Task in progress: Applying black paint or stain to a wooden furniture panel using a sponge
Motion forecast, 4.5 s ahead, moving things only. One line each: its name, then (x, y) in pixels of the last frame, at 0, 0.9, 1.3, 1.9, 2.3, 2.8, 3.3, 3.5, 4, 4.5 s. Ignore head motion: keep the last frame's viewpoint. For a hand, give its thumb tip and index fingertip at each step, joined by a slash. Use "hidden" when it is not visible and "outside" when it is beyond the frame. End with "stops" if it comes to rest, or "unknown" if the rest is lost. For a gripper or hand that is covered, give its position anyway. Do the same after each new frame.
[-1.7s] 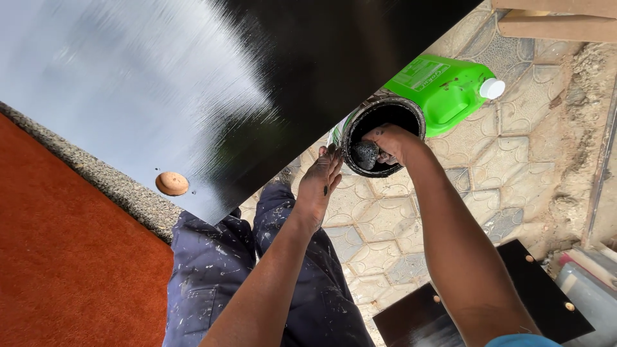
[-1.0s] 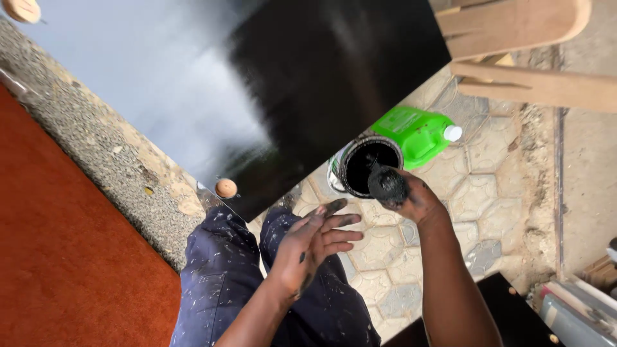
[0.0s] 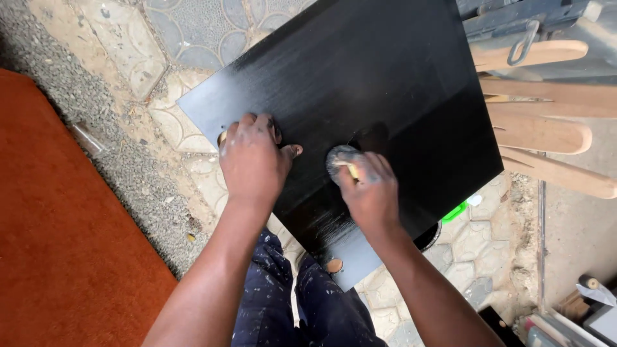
paint-soaked yellow sponge: (343, 164) (380, 145) (397, 127) (287, 202) (438, 86) (450, 69) (224, 228) (280, 249) (417, 251) (394, 216)
left hand: (297, 155)/(272, 128) (294, 153)/(266, 126) (291, 151)/(265, 127) (275, 139)/(256, 127) (259, 134)/(229, 114) (238, 141)/(225, 130) (242, 114)/(232, 123) (256, 173)/(264, 182) (420, 303)/(421, 295) (414, 298)/(399, 279)
right hand: (344, 163)/(347, 165) (369, 150)/(383, 140) (394, 127)/(410, 124) (293, 206)/(299, 216) (437, 82)/(448, 76) (450, 61)/(465, 54) (208, 234)/(212, 230) (281, 248)/(285, 230) (423, 252)/(422, 245) (393, 215)/(394, 213)

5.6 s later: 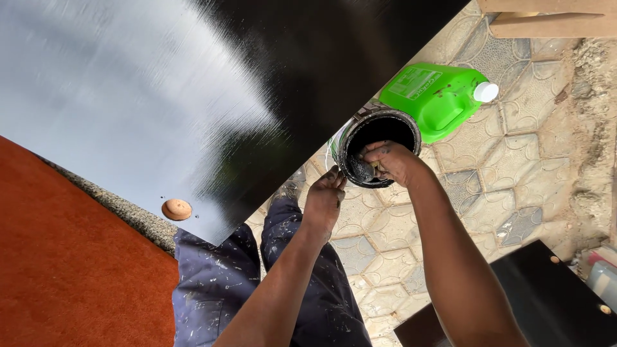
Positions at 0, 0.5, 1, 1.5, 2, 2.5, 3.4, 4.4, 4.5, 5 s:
paint-soaked yellow sponge: (363, 168) (371, 163) (406, 105) outside outside outside outside outside outside outside
left hand: (344, 198)/(340, 167) (344, 200)/(343, 172) (186, 234)/(178, 266) outside outside outside outside outside outside outside
right hand: (364, 158)/(360, 153) (371, 149)/(367, 150) (435, 79)/(421, 85) outside outside outside outside outside outside outside

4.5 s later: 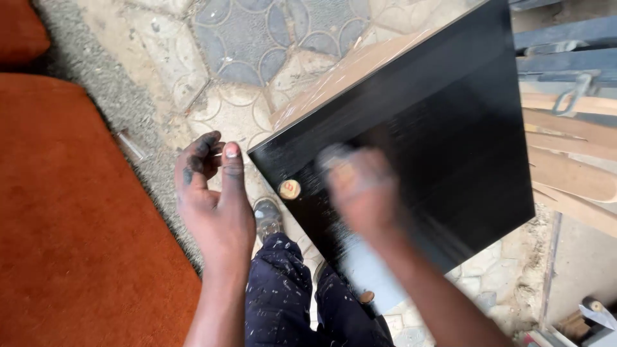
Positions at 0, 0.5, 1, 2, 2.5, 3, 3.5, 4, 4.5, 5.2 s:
paint-soaked yellow sponge: (337, 164) (319, 166) (521, 25) (462, 40) (271, 184) (403, 265) (449, 284) (412, 234) (414, 235) (427, 265)
left hand: (233, 145)/(218, 141) (202, 160)/(213, 150) (201, 159)/(211, 137) (164, 213)/(192, 179) (180, 267)/(183, 247) (387, 314)/(382, 324) (464, 345)/(458, 329) (443, 329)/(434, 316) (433, 313)/(422, 302) (397, 265)/(398, 259)
right hand: (333, 170)/(346, 165) (309, 172)/(323, 161) (518, 18)/(530, 8) (464, 30)/(473, 30) (261, 188)/(274, 167) (418, 268)/(421, 251) (455, 286)/(456, 276) (413, 234)/(415, 229) (415, 235)/(415, 228) (423, 256)/(418, 253)

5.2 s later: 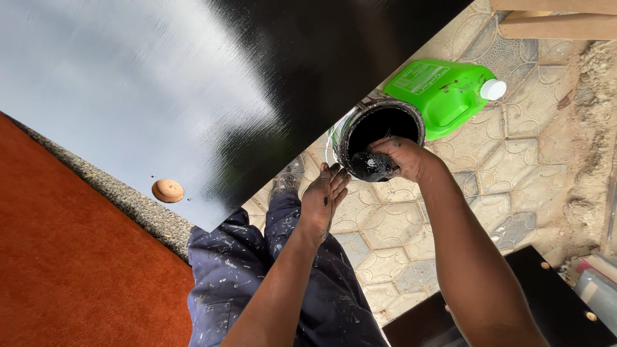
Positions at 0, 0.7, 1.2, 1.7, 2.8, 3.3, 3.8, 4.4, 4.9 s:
paint-soaked yellow sponge: (374, 165) (370, 174) (367, 129) (377, 148) (366, 161) (379, 167) (361, 181) (257, 176) (289, 132)
left hand: (324, 168)/(338, 164) (319, 168)/(334, 162) (317, 178)/(329, 168) (328, 172)/(338, 164) (322, 170)/(335, 161) (324, 177)/(338, 173) (301, 222)/(313, 216) (173, 185)/(125, 161) (171, 182)/(129, 162)
right hand: (366, 153)/(362, 150) (364, 162)/(366, 165) (370, 128)/(370, 126) (375, 132)/(377, 133) (359, 156)/(365, 160) (375, 148)/(372, 147) (362, 178)/(357, 164) (253, 185)/(259, 162) (286, 128)/(300, 127)

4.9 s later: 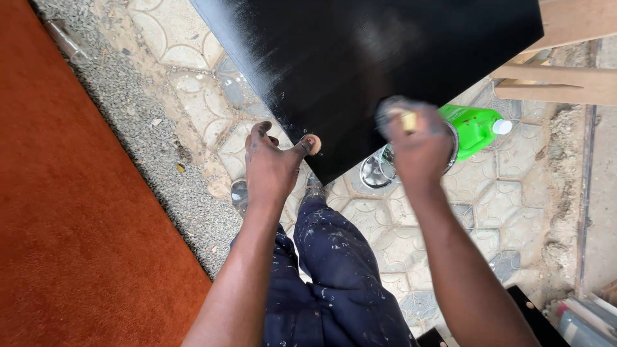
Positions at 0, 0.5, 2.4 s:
paint-soaked yellow sponge: (397, 119) (539, 37) hidden
left hand: (312, 141)/(265, 129) (306, 143)/(255, 133) (275, 104)/(258, 90)
right hand: (396, 115)/(407, 115) (535, 34)/(546, 23) unknown

